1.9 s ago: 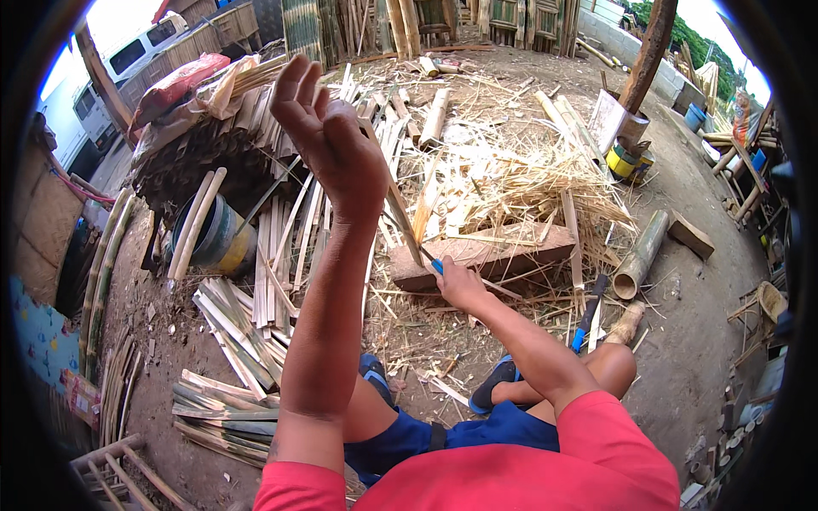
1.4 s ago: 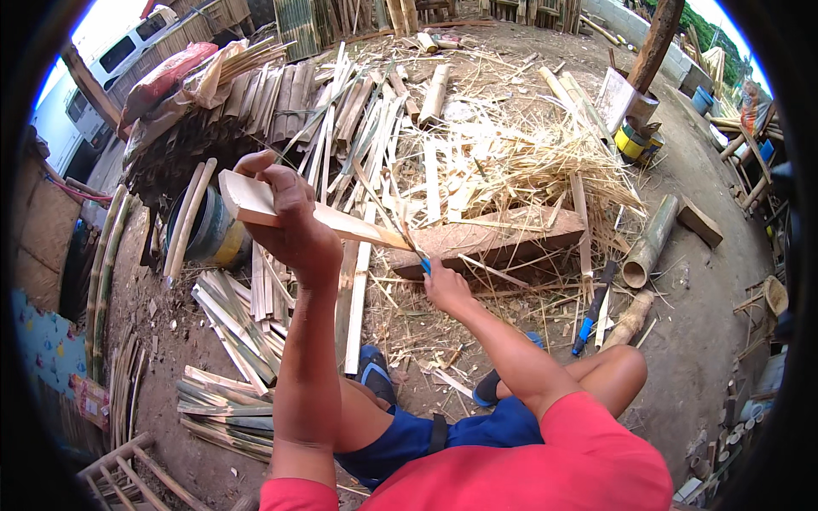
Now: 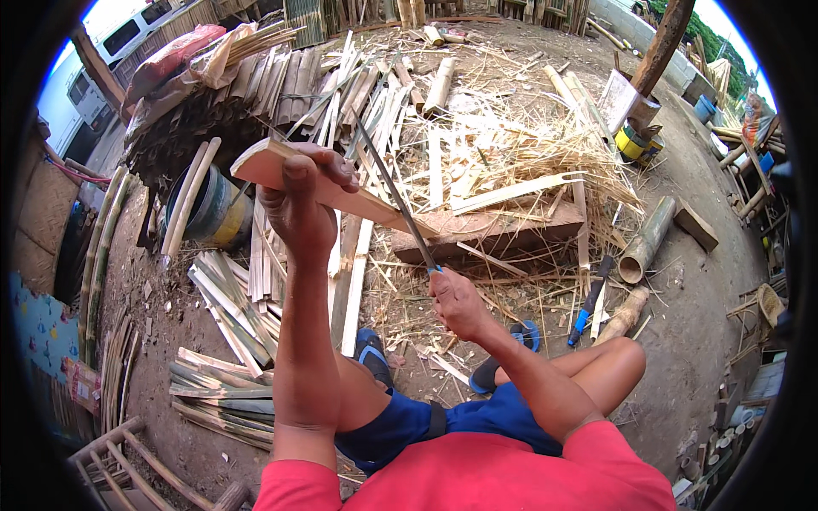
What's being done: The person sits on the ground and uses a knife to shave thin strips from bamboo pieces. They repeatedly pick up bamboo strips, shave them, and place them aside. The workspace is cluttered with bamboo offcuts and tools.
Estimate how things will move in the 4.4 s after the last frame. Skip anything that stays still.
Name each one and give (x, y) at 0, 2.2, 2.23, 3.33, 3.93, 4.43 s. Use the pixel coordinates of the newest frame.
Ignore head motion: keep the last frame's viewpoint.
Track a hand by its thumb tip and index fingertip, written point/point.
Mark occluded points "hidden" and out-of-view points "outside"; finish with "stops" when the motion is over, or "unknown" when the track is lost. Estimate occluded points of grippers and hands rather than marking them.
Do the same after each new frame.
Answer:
long knife with blue handle: (403, 211) (397, 228) (405, 226) (422, 242) (379, 201) (463, 254)
bamboo slat with dark green back: (351, 201) (325, 204) (325, 204) (320, 201) (326, 180) (315, 177)
left hand: (289, 164)/(325, 158) (234, 176)/(276, 167) (231, 178)/(277, 163) (268, 186)/(276, 176) (299, 147)/(293, 146) (337, 182)/(326, 176)
right hand: (434, 278)/(438, 295) (430, 294)/(436, 301) (435, 290)/(440, 299) (443, 294)/(449, 302) (405, 264)/(410, 278) (477, 278)/(479, 293)

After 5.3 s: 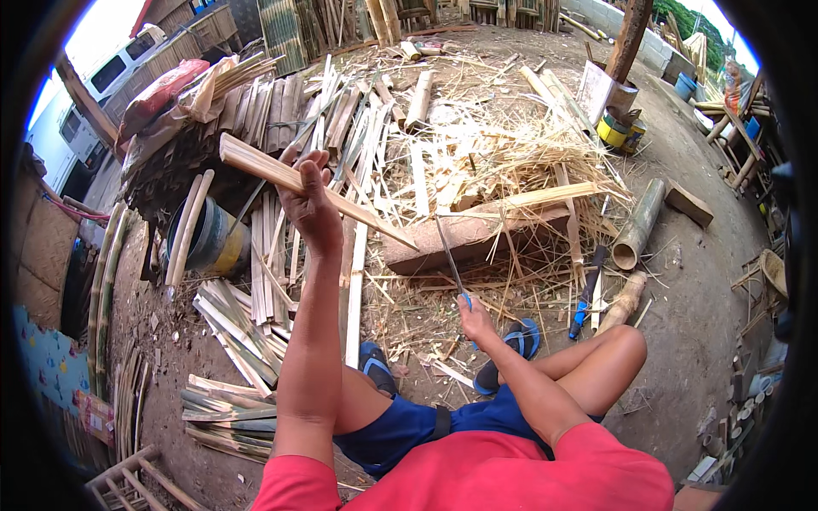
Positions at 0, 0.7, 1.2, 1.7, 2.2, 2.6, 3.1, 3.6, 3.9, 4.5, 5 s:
long knife with blue handle: (451, 262) (324, 230) (406, 236) (396, 240) (416, 239) (439, 258) (394, 235) (421, 263) (427, 267) (425, 257) (425, 256)
bamboo slat with dark green back: (330, 198) (315, 236) (307, 233) (310, 214) (320, 215) (322, 218) (322, 223) (319, 216) (332, 199) (338, 201) (329, 202)
left hand: (310, 168)/(295, 154) (265, 202)/(270, 204) (259, 198)/(266, 199) (245, 185)/(262, 164) (249, 180)/(284, 184) (246, 189)/(282, 192) (290, 188)/(284, 180) (281, 197)/(270, 162) (288, 182)/(289, 145) (310, 169)/(307, 171) (303, 168)/(290, 170)
right hand: (457, 297)/(462, 306) (374, 279)/(385, 278) (418, 270)/(428, 274) (421, 286)/(433, 292) (437, 275)/(445, 292) (446, 285)/(452, 296) (402, 270)/(414, 282) (442, 298)/(449, 305) (444, 301)/(449, 316) (440, 280)/(448, 297) (431, 280)/(437, 296)

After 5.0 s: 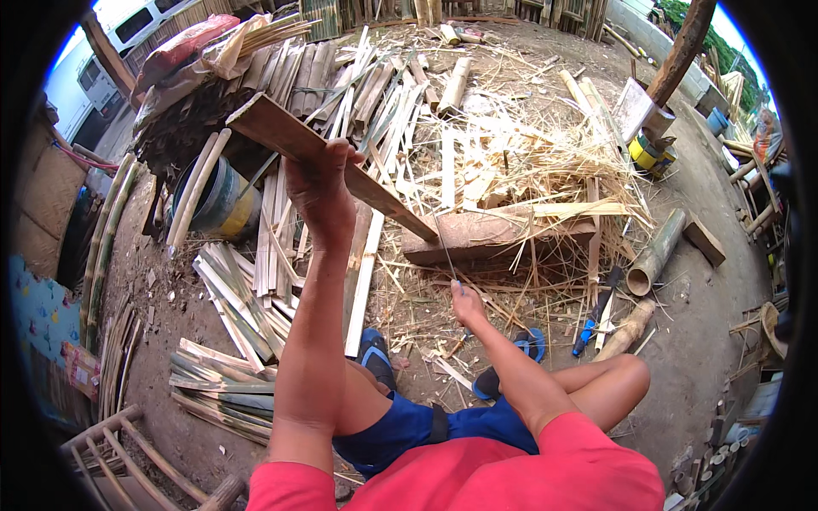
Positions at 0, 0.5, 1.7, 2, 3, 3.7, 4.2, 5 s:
long knife with blue handle: (446, 250) (450, 257) (331, 300) (323, 312) (393, 277) (464, 253) (460, 207) (438, 233)
bamboo slat with dark green back: (358, 183) (348, 172) (220, 363) (231, 362) (231, 362) hidden hidden hidden
bamboo slat with brown back: (352, 275) (352, 275) (352, 275) (352, 275) (357, 262) (305, 192) (373, 187) (407, 204)
left hand: (339, 143)/(322, 143) (357, 166)/(357, 166) (275, 370)/(265, 386) (253, 412)/(242, 431) (341, 324)/(338, 319) (260, 129)/(224, 111) (287, 106)/(321, 74) (343, 112)/(288, 41)
right hand: (449, 277)/(451, 294) (461, 288)/(464, 310) (360, 313)/(378, 309) (355, 324)/(372, 319) (424, 311)/(437, 318) (474, 312)/(482, 314) (493, 297)/(496, 270) (457, 274)/(471, 258)

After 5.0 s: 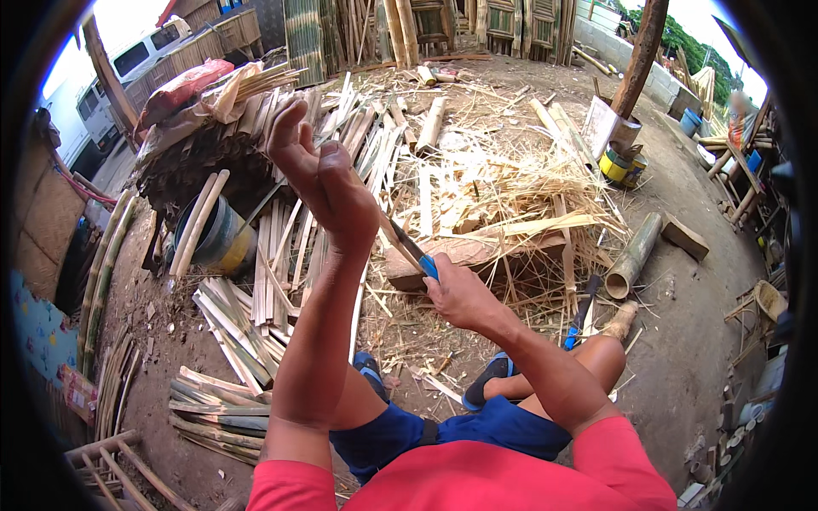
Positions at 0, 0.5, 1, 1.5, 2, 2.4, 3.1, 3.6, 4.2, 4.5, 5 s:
long knife with blue handle: (406, 243) (375, 182) (388, 120) (368, 220) (355, 234) (374, 259) (433, 270) (370, 238) (441, 280) (357, 225) (435, 278)
bamboo slat with brown back: (381, 222) (372, 216) (366, 211) (340, 197) (333, 220) (332, 212) (347, 218) (349, 223) (333, 220) (341, 219) (326, 224)
left hand: (328, 149)/(292, 103) (322, 138)/(280, 99) (311, 128)/(282, 96) (283, 144)/(267, 110) (304, 195)/(277, 169) (292, 174)/(275, 158) (266, 175)/(280, 164) (266, 203)/(298, 195) (269, 197)/(294, 195) (275, 185)/(296, 184) (256, 184)/(272, 184)
right hand: (424, 274)/(435, 262) (421, 255)/(432, 241) (421, 235)/(432, 224) (412, 277)/(419, 264) (401, 292)/(406, 280) (427, 302)/(432, 292) (452, 312)/(458, 309) (403, 295)/(412, 304) (448, 301)/(454, 316) (389, 284)/(401, 291) (435, 297)/(439, 312)

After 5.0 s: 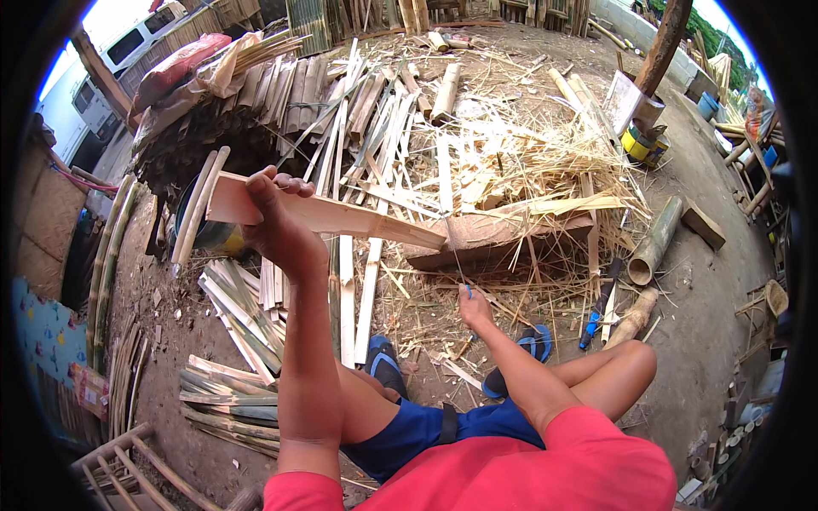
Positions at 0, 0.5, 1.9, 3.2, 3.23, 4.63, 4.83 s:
long knife with blue handle: (458, 259) (455, 259) (412, 237) (470, 268) (468, 266) (423, 236) (358, 219)
bamboo slat with brown back: (343, 218) (338, 208) (341, 200) (361, 203) (360, 207) (366, 233) (360, 229)
left hand: (250, 171)/(272, 167) (257, 180)/(264, 148) (285, 156)/(280, 157) (332, 162)/(315, 145) (317, 164)/(298, 142) (306, 189)/(301, 185) (300, 188)/(294, 182)
right hand: (458, 281)/(462, 297) (458, 279)/(463, 296) (435, 285)/(441, 293) (475, 313)/(482, 315) (473, 311)/(480, 313) (433, 279)/(442, 268) (421, 280)/(428, 268)

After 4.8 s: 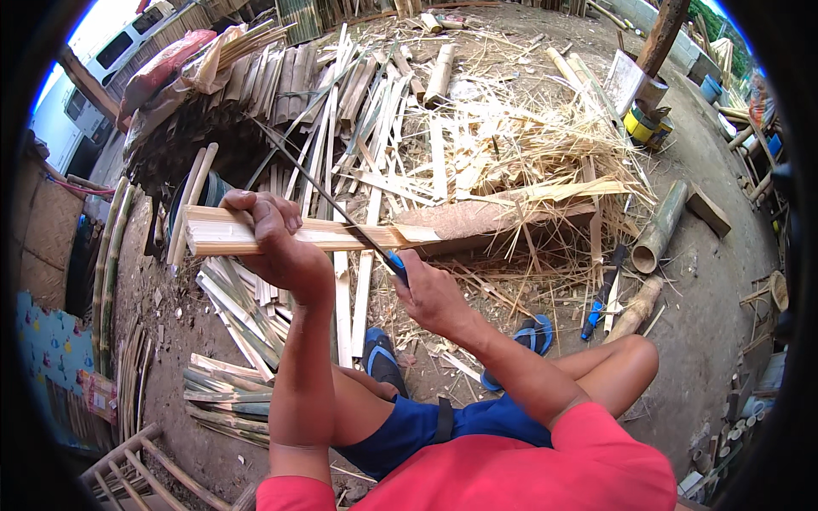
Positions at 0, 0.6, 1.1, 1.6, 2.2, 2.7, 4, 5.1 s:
long knife with blue handle: (343, 215) (435, 237) (467, 251) (405, 227) (454, 246) (431, 228) (448, 256) (436, 260)
bamboo slat with brown back: (330, 236) (324, 227) (322, 221) (327, 213) (330, 216) (328, 218) (325, 203) (262, 170)
left hand: (262, 197)/(256, 191) (261, 192)/(254, 181) (239, 183)/(239, 154) (258, 163)/(278, 172) (267, 179)/(291, 189) (259, 180)/(283, 189) (308, 174)/(289, 175) (285, 177)/(276, 178)
right hand: (410, 277)/(418, 263) (452, 275)/(460, 270) (473, 294)/(481, 295) (427, 275)/(434, 279) (464, 279)/(469, 293) (453, 283)/(458, 294) (457, 278)/(463, 297) (457, 300)/(465, 310)

